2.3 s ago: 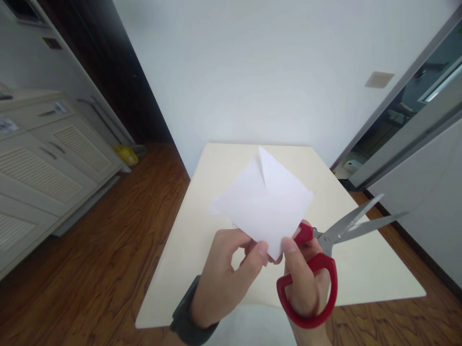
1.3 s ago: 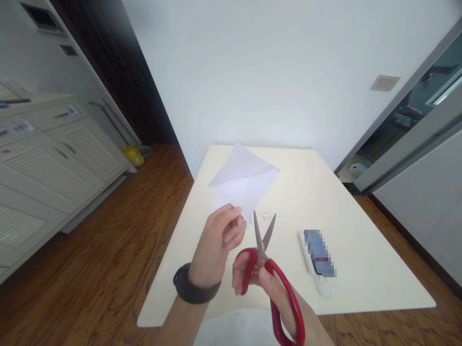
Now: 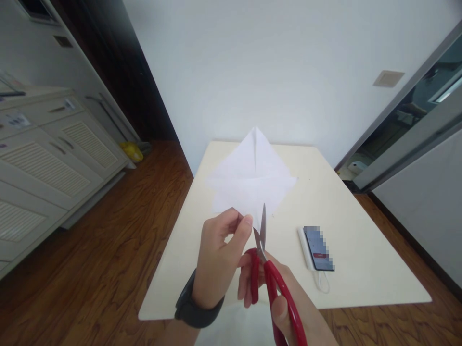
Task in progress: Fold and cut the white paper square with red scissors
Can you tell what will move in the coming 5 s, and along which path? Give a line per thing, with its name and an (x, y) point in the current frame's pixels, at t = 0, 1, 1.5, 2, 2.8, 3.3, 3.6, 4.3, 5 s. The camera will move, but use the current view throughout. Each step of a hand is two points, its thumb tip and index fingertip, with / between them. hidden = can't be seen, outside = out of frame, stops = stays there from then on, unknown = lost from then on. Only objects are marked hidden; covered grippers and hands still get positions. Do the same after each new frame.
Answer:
left hand: (246, 217)/(238, 246) (246, 219)/(238, 251) stops
right hand: (269, 291)/(243, 276) (272, 292)/(239, 278) (270, 294)/(241, 278) (269, 282)/(243, 280) (266, 275)/(245, 287) (265, 279)/(242, 290) (266, 278)/(239, 288) (284, 268)/(243, 291) (277, 270)/(249, 293)

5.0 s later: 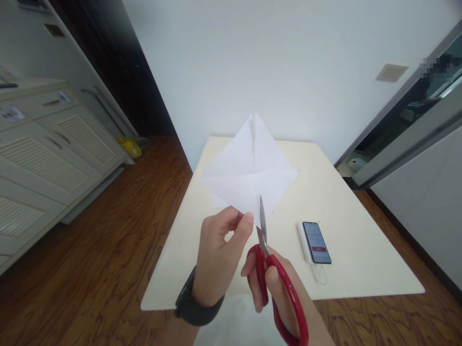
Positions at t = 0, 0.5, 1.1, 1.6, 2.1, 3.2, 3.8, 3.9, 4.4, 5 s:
white paper square: (253, 172) (254, 172) (255, 173) (252, 179) (251, 179) (259, 182) (259, 182) (259, 182) (259, 182) (254, 183)
left hand: (246, 213)/(237, 245) (246, 213)/(237, 244) (247, 214)/(238, 244) (248, 217)/(242, 244) (245, 218)/(240, 243) (253, 217)/(247, 247) (254, 217)/(246, 247) (254, 217)/(246, 247) (252, 217)/(244, 245) (250, 216)/(242, 244)
right hand: (277, 259)/(249, 283) (265, 259)/(249, 282) (264, 259)/(251, 284) (264, 263)/(260, 287) (267, 276)/(259, 290) (271, 260)/(253, 278) (269, 255)/(254, 278) (268, 255)/(256, 278) (267, 252)/(252, 272) (265, 255)/(256, 277)

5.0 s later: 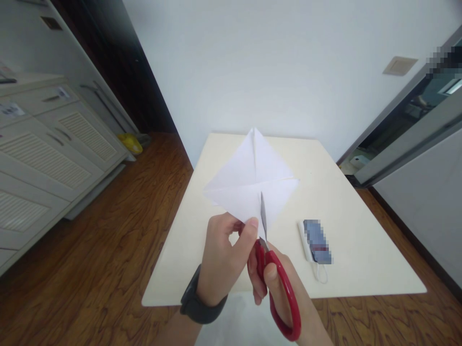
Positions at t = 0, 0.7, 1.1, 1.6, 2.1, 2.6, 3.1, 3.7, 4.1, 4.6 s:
white paper square: (255, 183) (253, 192) (258, 196) (256, 197) (257, 197) (257, 197) (255, 197) (253, 203) stops
red-handled scissors: (266, 250) (267, 259) (267, 259) (267, 260) (267, 259) (266, 260) (266, 262) (267, 265) (267, 264) (267, 260)
right hand: (265, 259)/(256, 281) (269, 278)/(257, 292) (268, 275)/(246, 276) (273, 274)/(242, 273) (271, 271)/(246, 283) (265, 269)/(250, 288) (267, 269)/(252, 290) (264, 281)/(255, 299) (270, 275)/(251, 294) (265, 270)/(258, 297)

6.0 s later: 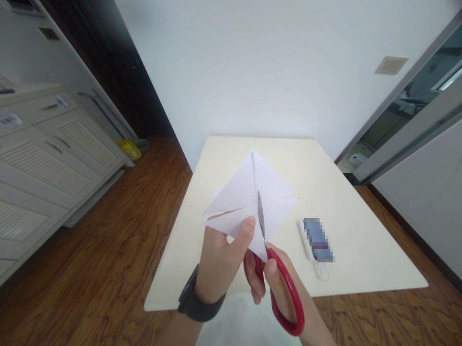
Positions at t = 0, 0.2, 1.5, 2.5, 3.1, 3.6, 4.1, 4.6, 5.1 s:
white paper square: (254, 202) (254, 202) (251, 204) (232, 199) (227, 203) (253, 233) (259, 235) (261, 240) (258, 236)
red-handled scissors: (266, 252) (267, 252) (265, 253) (253, 268) (282, 254) (311, 221) (307, 233) (305, 234) (308, 231)
left hand: (248, 219)/(245, 239) (248, 218)/(243, 241) (245, 220)/(245, 238) (230, 213)/(229, 216) (220, 212)/(210, 190) (242, 234)/(245, 211) (259, 233)/(260, 218) (260, 239)/(261, 227) (257, 233)/(259, 225)
right hand: (265, 256)/(246, 273) (265, 256)/(244, 271) (259, 260)/(259, 287) (253, 281)/(246, 300) (273, 268)/(275, 282) (301, 242)/(283, 234) (272, 248)/(271, 246) (269, 253)/(270, 259) (284, 239)/(278, 251)

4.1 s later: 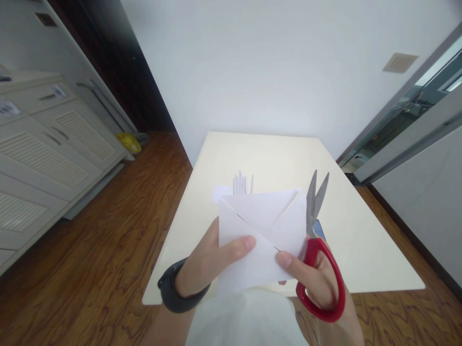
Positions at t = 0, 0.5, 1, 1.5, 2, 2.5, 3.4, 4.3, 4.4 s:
white paper square: (261, 236) (263, 242) (260, 238) (241, 194) (253, 197) (262, 206) (262, 207) (238, 209) (234, 209)
red-handled scissors: (312, 236) (309, 237) (312, 234) (290, 261) (268, 264) (276, 249) (274, 249) (265, 258) (261, 258)
left hand: (262, 235)/(263, 219) (263, 241)/(264, 229) (259, 235)/(261, 227) (238, 203)/(234, 223) (243, 208)/(240, 230) (265, 224)/(265, 255) (264, 225)/(263, 257) unknown
right hand: (274, 251)/(273, 248) (272, 256)/(272, 262) (288, 242)/(280, 254) (311, 276)/(282, 287) (270, 273)/(267, 298) (301, 256)/(248, 269) (291, 261)/(245, 271) (263, 257)/(264, 251) (260, 255)/(262, 249)

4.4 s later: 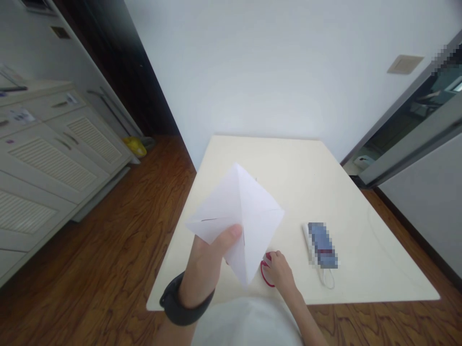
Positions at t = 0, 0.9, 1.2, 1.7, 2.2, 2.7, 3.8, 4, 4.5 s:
white paper square: (241, 217) (244, 218) (251, 214) (254, 222) (253, 223) (262, 249) (268, 268) stops
right hand: (265, 261)/(266, 254) (283, 225)/(269, 230) (285, 212)/(283, 221) (291, 208)/(291, 204) (288, 215)/(287, 216) (280, 232)/(273, 235) (280, 238)/(278, 240) (281, 243)/(275, 246) (291, 251)/(278, 255)

